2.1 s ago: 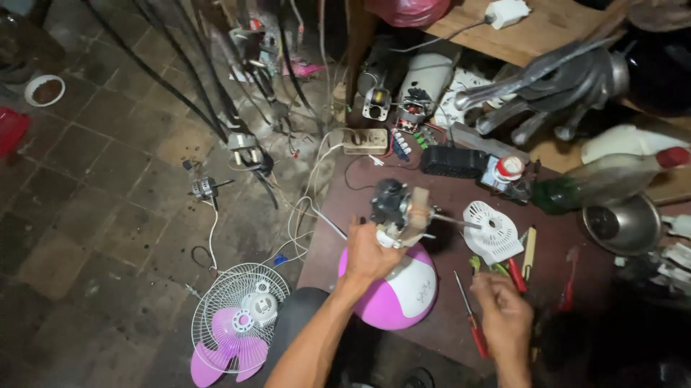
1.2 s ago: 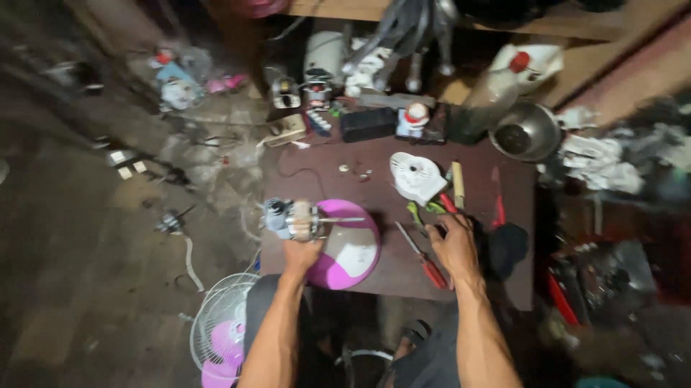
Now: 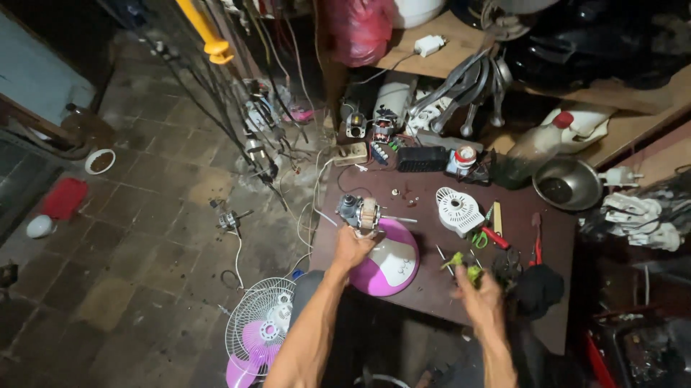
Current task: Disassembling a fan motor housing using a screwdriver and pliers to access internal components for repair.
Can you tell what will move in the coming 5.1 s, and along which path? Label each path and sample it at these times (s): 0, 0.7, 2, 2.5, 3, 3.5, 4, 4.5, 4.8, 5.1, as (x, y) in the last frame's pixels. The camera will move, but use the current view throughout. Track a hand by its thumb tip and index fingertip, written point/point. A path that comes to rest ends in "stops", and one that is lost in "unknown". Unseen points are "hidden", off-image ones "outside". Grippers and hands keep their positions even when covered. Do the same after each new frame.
pink and white fan base with exposed motor: (376, 244) (365, 245) (361, 245) (364, 243) stops
green-handled needle-nose pliers: (459, 264) (387, 286) (403, 253) (409, 255) (414, 255) (414, 252) (415, 251) (414, 249) (413, 254) (414, 255)
left hand: (382, 235)/(379, 231) (370, 243)/(351, 184) (369, 240)/(352, 185) stops
right hand: (459, 267)/(488, 271) (376, 291)/(375, 280) (392, 270)/(398, 279) (402, 282)/(404, 281) (414, 276)/(407, 275) (417, 270)/(411, 277) (419, 270)/(413, 277) (420, 272)/(419, 275) (420, 274)/(412, 277) (416, 276)/(412, 277)

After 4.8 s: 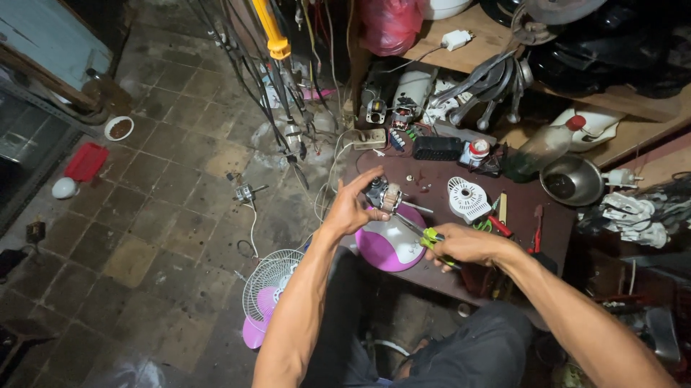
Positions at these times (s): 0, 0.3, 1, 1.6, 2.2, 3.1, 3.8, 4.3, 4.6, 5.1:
green-handled needle-nose pliers: (429, 237) (429, 238) (427, 237) (416, 245) (418, 263) (433, 257) (423, 262) (422, 254) (418, 258) (415, 260)
left hand: (390, 221)/(382, 172) (390, 221)/(381, 172) (390, 222)/(381, 172) (386, 220)/(384, 177) (395, 232)/(401, 175) (394, 237)/(390, 192) (395, 232)/(389, 190) stops
right hand: (434, 255)/(426, 257) (430, 256)/(426, 257) (426, 251)/(432, 257) (414, 256)/(418, 251) (406, 272)/(405, 271) (428, 271)/(433, 287) (415, 272)/(417, 269) (414, 270)/(417, 280) (409, 271)/(412, 268) (408, 267)/(407, 265)

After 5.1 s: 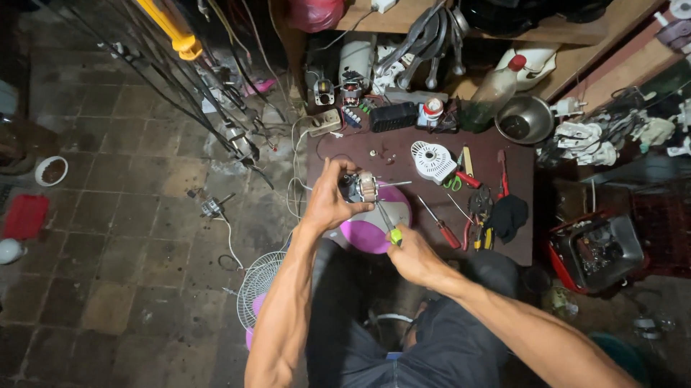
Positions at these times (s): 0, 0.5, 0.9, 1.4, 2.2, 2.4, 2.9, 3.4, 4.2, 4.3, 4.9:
green-handled needle-nose pliers: (395, 235) (393, 238) (398, 233) (402, 228) (393, 227) (392, 225) (396, 225) (398, 232) (398, 221) (400, 218) (427, 237)
left hand: (371, 209)/(353, 169) (370, 209)/(353, 169) (370, 211)/(352, 169) (369, 210)/(352, 170) (370, 211)/(353, 171) (371, 211)/(353, 171) (369, 211)/(352, 171) (373, 210)/(354, 169) (373, 212)/(357, 170) (374, 212)/(357, 170) (389, 220)/(328, 182)
right hand: (390, 243)/(389, 242) (387, 245)/(386, 224) (398, 245)/(393, 215) (398, 249)/(400, 245) (394, 248)/(399, 254) (390, 248)/(394, 254) (395, 247)/(397, 256) (394, 244)/(391, 241) (401, 225)/(393, 206) (404, 217)/(394, 203) (421, 250)/(427, 227)

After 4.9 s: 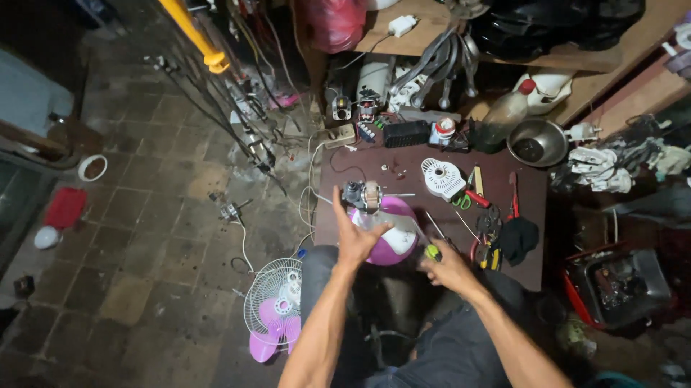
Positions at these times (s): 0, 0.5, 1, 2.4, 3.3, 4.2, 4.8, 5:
pink and white fan base with exposed motor: (378, 219) (379, 217) (365, 203) (368, 182) (380, 204) stops
green-handled needle-nose pliers: (430, 250) (444, 234) (407, 226) (397, 183) (419, 212) (424, 203) stops
left hand: (390, 228)/(334, 188) (383, 212)/(348, 174) (357, 205)/(348, 155) (360, 195)/(351, 149) (373, 192)/(374, 154) (374, 195)/(379, 153) stops
right hand: (422, 262)/(431, 241) (441, 245)/(434, 238) (400, 233)/(394, 227) (397, 191)/(400, 197) (419, 214)/(410, 223) (422, 210)/(417, 219) (420, 208)/(430, 217) (420, 210)/(435, 220)

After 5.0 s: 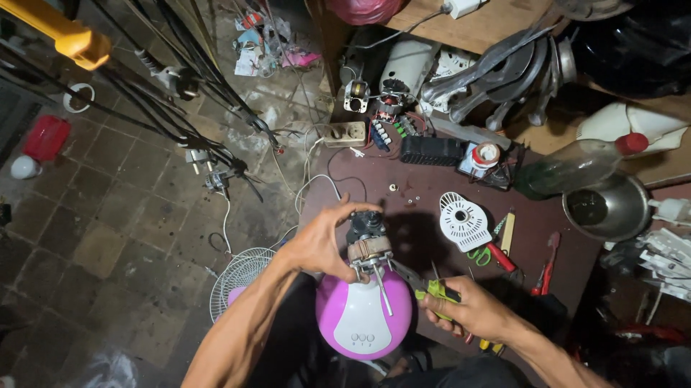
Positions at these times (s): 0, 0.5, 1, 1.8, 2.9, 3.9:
pink and white fan base with exposed motor: (366, 287) (368, 293) (370, 308) (365, 316) stops
green-handled needle-nose pliers: (431, 291) (453, 283) (413, 324) (415, 340) (401, 325) (427, 320)
left hand: (361, 278)/(379, 210) (366, 287)/(382, 217) (378, 296)/(378, 224) (363, 306)/(357, 236) (352, 305)/(357, 234) (355, 309)/(356, 236)
right hand: (419, 298)/(436, 316) (446, 299)/(470, 315) (453, 323)/(478, 317) (409, 354)/(392, 337) (399, 334)/(376, 323) (410, 325)/(423, 348)

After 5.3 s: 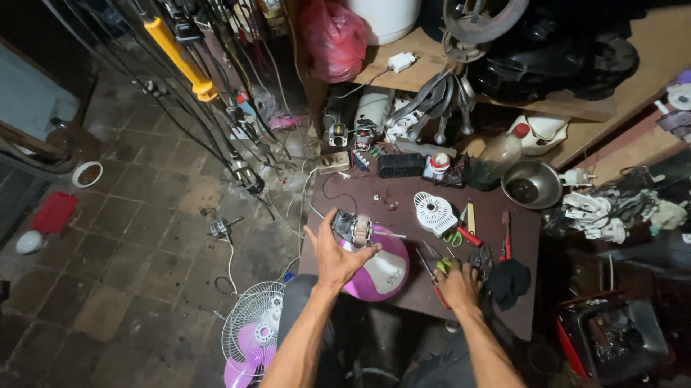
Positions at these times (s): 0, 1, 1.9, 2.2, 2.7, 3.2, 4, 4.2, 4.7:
left hand: (378, 248)/(336, 208) (343, 280)/(321, 250) (325, 302)/(315, 283) stops
right hand: (436, 271)/(453, 261) (399, 230)/(393, 245) (395, 237)/(396, 228) (400, 231)/(394, 243) (398, 231)/(395, 245) (392, 242)/(394, 236) (394, 239)/(394, 238) (400, 233)/(397, 238) (393, 239)/(393, 238)

